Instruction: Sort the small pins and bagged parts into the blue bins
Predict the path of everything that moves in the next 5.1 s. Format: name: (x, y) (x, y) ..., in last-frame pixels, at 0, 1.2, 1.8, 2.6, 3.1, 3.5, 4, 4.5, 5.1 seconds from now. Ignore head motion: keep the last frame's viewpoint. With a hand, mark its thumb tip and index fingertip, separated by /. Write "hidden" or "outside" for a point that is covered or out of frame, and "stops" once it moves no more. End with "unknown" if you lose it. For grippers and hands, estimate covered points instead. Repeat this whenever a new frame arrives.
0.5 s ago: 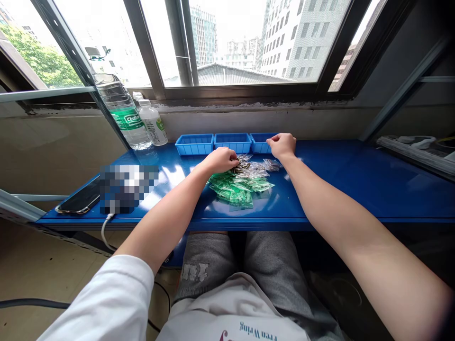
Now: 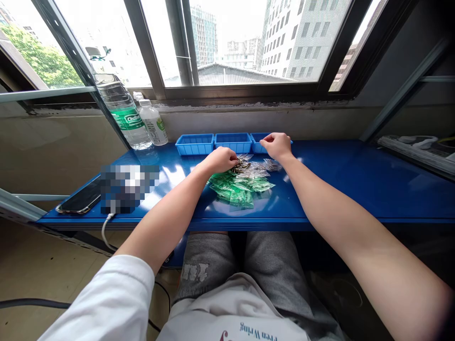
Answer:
small metal pin: hidden (238, 145) (240, 143) (268, 134) hidden hidden hidden hidden hidden
left hand: (235, 161)/(236, 164) (234, 147)/(239, 146) (234, 143)/(237, 143) (237, 157)/(239, 155) (236, 162)/(239, 164) (235, 162)/(239, 163) (234, 158)/(240, 161) (237, 143)/(239, 145) (236, 143)/(239, 144)
right hand: (261, 142)/(261, 144) (238, 156)/(239, 158) (237, 148)/(242, 149) (270, 133)/(268, 134) (271, 140)/(269, 140) (266, 142)/(264, 142) (254, 143)/(254, 147) (235, 146)/(241, 156) (242, 146)/(246, 146)

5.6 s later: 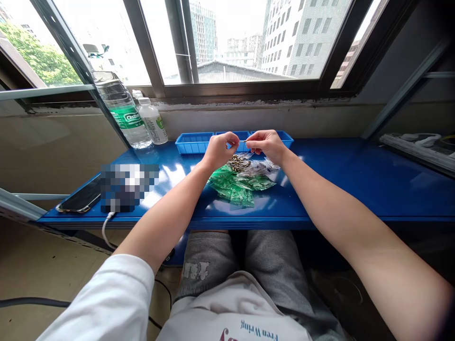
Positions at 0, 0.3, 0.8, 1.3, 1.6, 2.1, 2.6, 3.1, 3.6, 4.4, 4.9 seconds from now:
small metal pin: (242, 141) (265, 130) hidden hidden hidden hidden hidden hidden hidden hidden hidden
small metal pin: hidden hidden hidden hidden hidden (244, 150) (242, 145) (242, 141) (241, 142) (264, 139) hidden
left hand: (236, 144)/(239, 144) (240, 153)/(242, 149) (243, 167)/(245, 169) (247, 171)/(244, 171) (245, 170)/(243, 171) (246, 154)/(243, 157) (240, 142)/(241, 144) (237, 142)/(239, 143) (235, 146)/(238, 147) (239, 161)/(239, 162) (236, 159)/(240, 160)
right hand: (245, 144)/(247, 143) (268, 133)/(268, 134) (270, 140)/(270, 140) (260, 142)/(260, 143) (250, 149)/(250, 151) (246, 151)/(246, 154) (242, 149)/(241, 155) (242, 143)/(245, 146) (244, 145)/(244, 143) (267, 138)/(266, 139) (263, 138)/(263, 139)

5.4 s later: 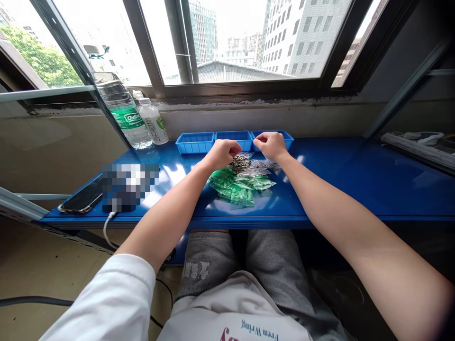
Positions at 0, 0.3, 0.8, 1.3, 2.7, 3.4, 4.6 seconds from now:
small metal pin: (240, 150) (235, 139) (235, 141) (240, 141) (264, 134) hidden hidden
left hand: (230, 155)/(241, 154) (232, 141)/(238, 139) (232, 134)/(231, 128) (236, 139)/(235, 132) (239, 151)/(240, 155) (238, 160)/(242, 160) (237, 140)/(238, 137)
right hand: (255, 141)/(254, 144) (243, 148)/(243, 150) (234, 147)/(235, 150) (241, 146)/(242, 147) (267, 135)/(266, 136) (265, 138)/(264, 139) (235, 141)/(241, 150)

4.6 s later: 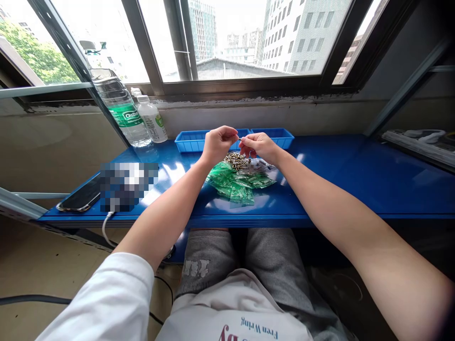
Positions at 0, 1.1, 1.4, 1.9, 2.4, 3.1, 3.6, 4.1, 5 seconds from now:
small metal pin: (240, 138) (265, 128) hidden hidden hidden hidden hidden hidden hidden
small metal pin: hidden hidden hidden hidden hidden hidden (239, 143) (240, 141) (258, 132)
left hand: (237, 138)/(238, 135) (236, 156)/(235, 153) (237, 158)/(236, 158) (233, 158)/(238, 156) (232, 159)/(239, 159) (236, 159)/(238, 158) (236, 144)/(239, 144) (237, 141)/(238, 138) (238, 155)/(236, 148)
right hand: (235, 139)/(240, 148) (270, 130)/(266, 131) (273, 135)/(270, 135) (266, 136)/(264, 137) (252, 142)/(251, 145) (244, 151)/(242, 154) (237, 148)/(240, 154) (239, 143)/(242, 147) (262, 136)/(261, 134)

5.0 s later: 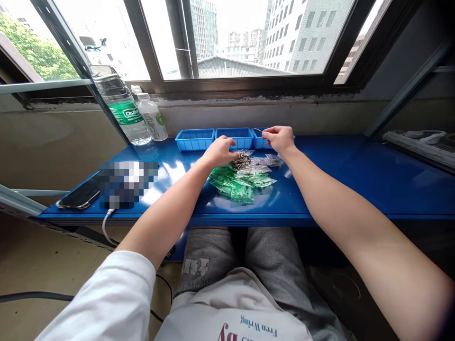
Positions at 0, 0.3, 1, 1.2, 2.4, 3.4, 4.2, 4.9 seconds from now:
small metal pin: (259, 131) (268, 135) hidden hidden hidden hidden hidden hidden
left hand: (239, 154)/(236, 147) (243, 159)/(236, 157) (231, 157)/(237, 160) (230, 157)/(236, 160) (235, 147)/(241, 142) (239, 147)/(239, 146) (235, 155)/(232, 160) (229, 154)/(236, 156)
right hand: (263, 135)/(262, 134) (273, 136)/(271, 136) (264, 135)/(266, 140) (263, 135)/(265, 141) (241, 145)/(246, 153) (242, 147)/(245, 145) (271, 135)/(270, 137) (266, 138)/(267, 138)

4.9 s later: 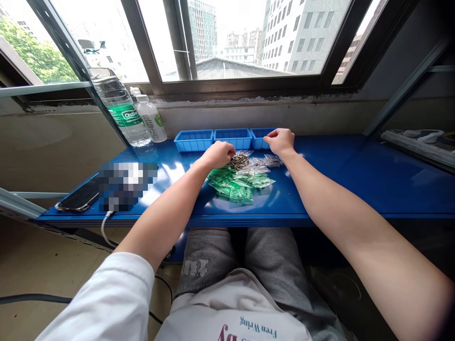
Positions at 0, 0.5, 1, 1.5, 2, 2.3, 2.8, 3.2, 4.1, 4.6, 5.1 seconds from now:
small metal pin: hidden (235, 143) (236, 141) (237, 138) (238, 140) (257, 130) (266, 136) hidden hidden hidden hidden
left hand: (228, 155)/(235, 157) (230, 144)/(236, 146) (232, 137)/(236, 135) (230, 138)/(236, 135) (230, 142)/(237, 137) (231, 151)/(230, 142) (231, 158)/(229, 160) (230, 158)/(231, 162) (235, 140)/(237, 144) (234, 142)/(237, 142) (238, 146)/(240, 145)
right hand: (265, 138)/(266, 139) (243, 149)/(242, 147) (235, 148)/(238, 153) (236, 143)/(240, 145) (242, 143)/(242, 142) (261, 134)/(260, 134) (270, 137)/(269, 139) (265, 133)/(269, 138) (236, 138)/(242, 147) (235, 143)/(244, 147) (237, 145)/(244, 146)

